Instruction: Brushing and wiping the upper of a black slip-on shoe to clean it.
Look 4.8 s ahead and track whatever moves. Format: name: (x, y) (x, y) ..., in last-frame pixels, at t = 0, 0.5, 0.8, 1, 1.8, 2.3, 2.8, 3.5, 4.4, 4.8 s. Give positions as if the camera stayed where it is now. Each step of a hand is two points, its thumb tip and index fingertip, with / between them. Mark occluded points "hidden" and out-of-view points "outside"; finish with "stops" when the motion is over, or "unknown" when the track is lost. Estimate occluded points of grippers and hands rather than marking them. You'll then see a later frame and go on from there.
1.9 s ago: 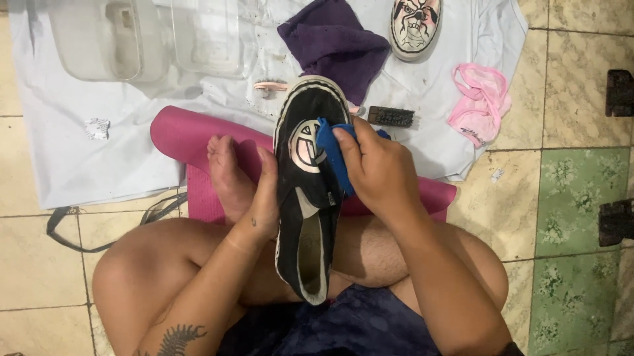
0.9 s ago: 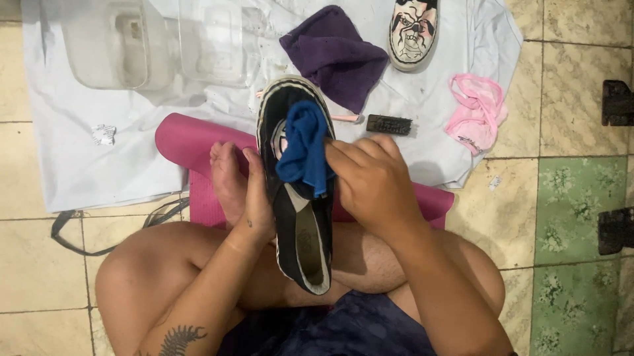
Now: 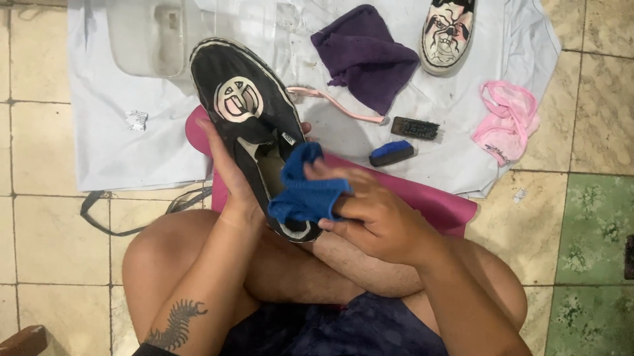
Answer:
black slip-on shoe with round emblem: (258, 138) (249, 139) (251, 143) (262, 150) (254, 144) (251, 144) (245, 136) (261, 140) (283, 145) (259, 141)
blue cloth: (305, 190) (305, 200) (303, 196) (306, 193) (315, 194) (303, 209) (367, 181) (356, 184) (329, 166) (335, 183)
left hand: (201, 120)/(275, 101) (195, 122)/(272, 105) (203, 123)/(278, 107) (206, 125)/(281, 111) (200, 126)/(273, 107) (196, 126)/(276, 112) (182, 121)/(261, 99) (198, 121)/(280, 106) (231, 110)/(246, 114) (198, 123)/(274, 104)
right hand: (322, 224)/(309, 206) (326, 230)/(319, 225) (303, 230)/(302, 180) (308, 204)/(309, 186) (321, 221)/(312, 194) (290, 233)/(295, 163) (371, 186)/(371, 163) (361, 176)/(344, 163) (332, 178)/(309, 160) (348, 182)/(319, 175)

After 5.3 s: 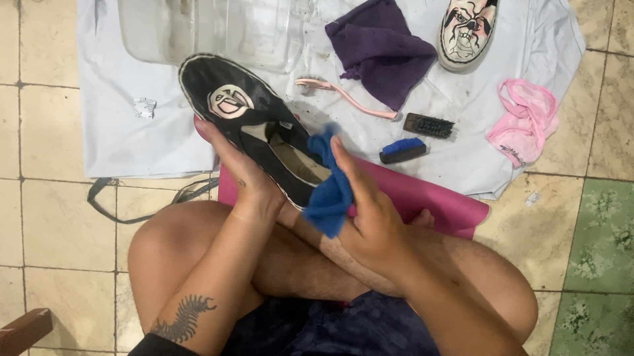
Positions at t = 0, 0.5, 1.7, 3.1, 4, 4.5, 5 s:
black slip-on shoe with round emblem: (260, 133) (267, 130) (301, 135) (246, 123) (94, 107) (93, 109) (151, 110)
blue cloth: (329, 186) (374, 171) (400, 141) (486, 133) stops
wooden brush with black bristles: (429, 126) (429, 126) hidden (443, 81) (237, 27) outside (260, 14)
left hand: (197, 125)/(244, 88) (197, 109)/(227, 92) (253, 121)/(260, 114) (171, 101)/(220, 58) outside/(51, 34) outside/(96, 42) (59, 107)/(108, 52)
right hand: (329, 209)/(337, 142) (373, 192)/(372, 140) (446, 160)/(418, 114) (446, 88)/(463, 75) (234, 40)/(235, 26) outside (247, 20)/outside

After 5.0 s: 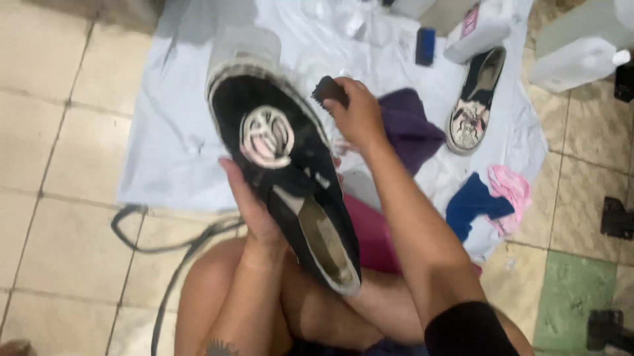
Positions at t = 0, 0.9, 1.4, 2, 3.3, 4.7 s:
black slip-on shoe with round emblem: (285, 173) (369, 213) (393, 228) (389, 234) (401, 251) (381, 249)
wooden brush with black bristles: (332, 94) (458, 225) (457, 223) (473, 216) (469, 215) (466, 228)
left hand: (221, 166)/(257, 124) (341, 186)/(317, 181) (368, 206)/(356, 214) (358, 207)/(350, 210) (398, 210)/(417, 206) (363, 211)/(328, 190)
right hand: (321, 97)/(331, 74) (466, 242)/(458, 205) (435, 241)/(463, 207) (439, 235)/(473, 207) (435, 239)/(469, 209) (446, 248)/(463, 221)

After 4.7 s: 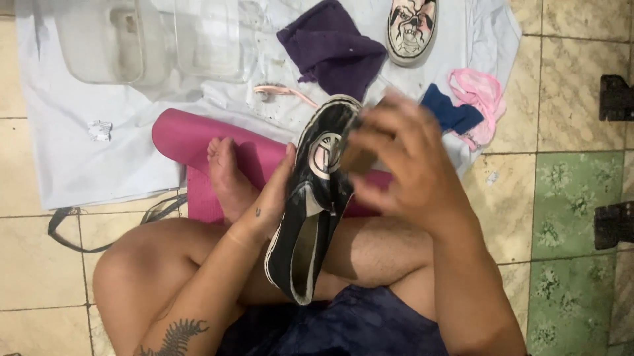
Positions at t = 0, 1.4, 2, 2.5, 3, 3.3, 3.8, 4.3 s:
black slip-on shoe with round emblem: (311, 196) (300, 174) (296, 175) (286, 167) (288, 169) (295, 170) stops
wooden brush with black bristles: (362, 150) (342, 217) (347, 178) (319, 235) (331, 170) (327, 187) (325, 214) (330, 173)
left hand: (281, 157)/(235, 141) (260, 140)/(239, 158) (249, 141)/(236, 159) (245, 136)/(237, 159) (244, 142)/(233, 161) (251, 138)/(237, 160) stops
right hand: (348, 179)/(351, 141) (337, 231)/(328, 189) (337, 210)/(340, 164) (326, 266)/(307, 219) (318, 221)/(318, 169) (321, 227)/(311, 180) (328, 254)/(319, 202) (322, 215)/(322, 172)

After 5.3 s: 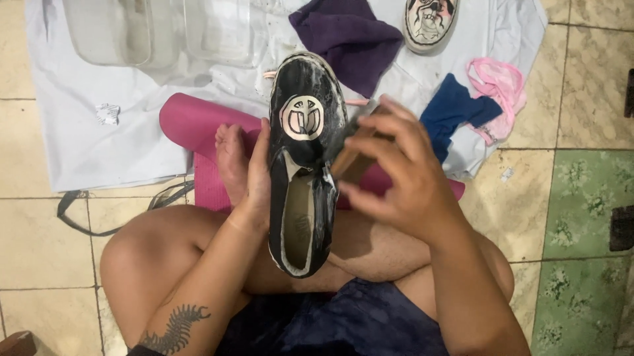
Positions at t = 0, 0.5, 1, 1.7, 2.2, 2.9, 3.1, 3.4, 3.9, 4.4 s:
black slip-on shoe with round emblem: (304, 163) (306, 163) (314, 171) (287, 157) (275, 149) (262, 145) (259, 140) (255, 139) stops
wooden brush with black bristles: (355, 151) (339, 192) (357, 168) (337, 211) (317, 195) (318, 191) (320, 220) (318, 205) (314, 185) (314, 218)
left hand: (258, 128)/(243, 148) (264, 128)/(246, 138) (271, 133)/(253, 145) (261, 127)/(267, 141) (259, 127)/(270, 142) (256, 124)/(275, 140) (250, 122)/(274, 137) (247, 121)/(275, 136) (247, 117)/(282, 133) (240, 116)/(285, 129)
right hand: (341, 195)/(347, 151) (336, 220)/(333, 176) (348, 202)/(350, 153) (332, 256)/(342, 197) (313, 236)/(323, 191) (312, 223)/(317, 184) (313, 261)/(315, 215) (306, 248)/(313, 205) (304, 223)/(315, 181) (305, 268)/(308, 214)

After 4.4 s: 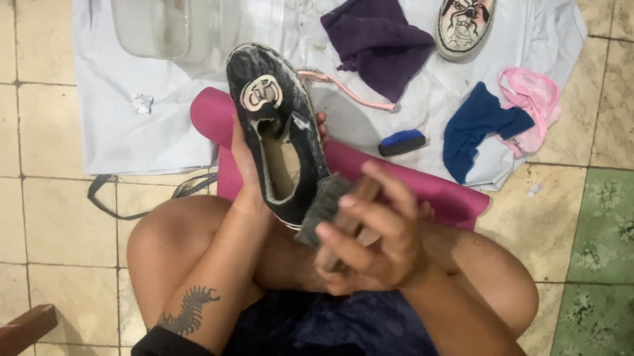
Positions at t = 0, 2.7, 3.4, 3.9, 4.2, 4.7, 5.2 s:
black slip-on shoe with round emblem: (277, 136) (301, 150) (294, 145) (283, 143) (283, 142) (284, 140) (288, 141)
wooden brush with black bristles: (339, 218) (370, 159) (368, 175) (349, 182) (345, 190) (364, 186) (362, 170)
left hand: (269, 114)/(310, 129) (254, 132)/(249, 137) (254, 113)/(256, 130) (248, 114)/(249, 125) (243, 114)/(246, 123) (242, 118)/(245, 124) (241, 124)/(245, 125)
right hand: (327, 267)/(334, 213) (346, 194)/(354, 154) (348, 212)/(358, 180) (333, 217)/(345, 186) (325, 228)/(338, 191) (338, 221)/(353, 185) (342, 206)/(356, 169)

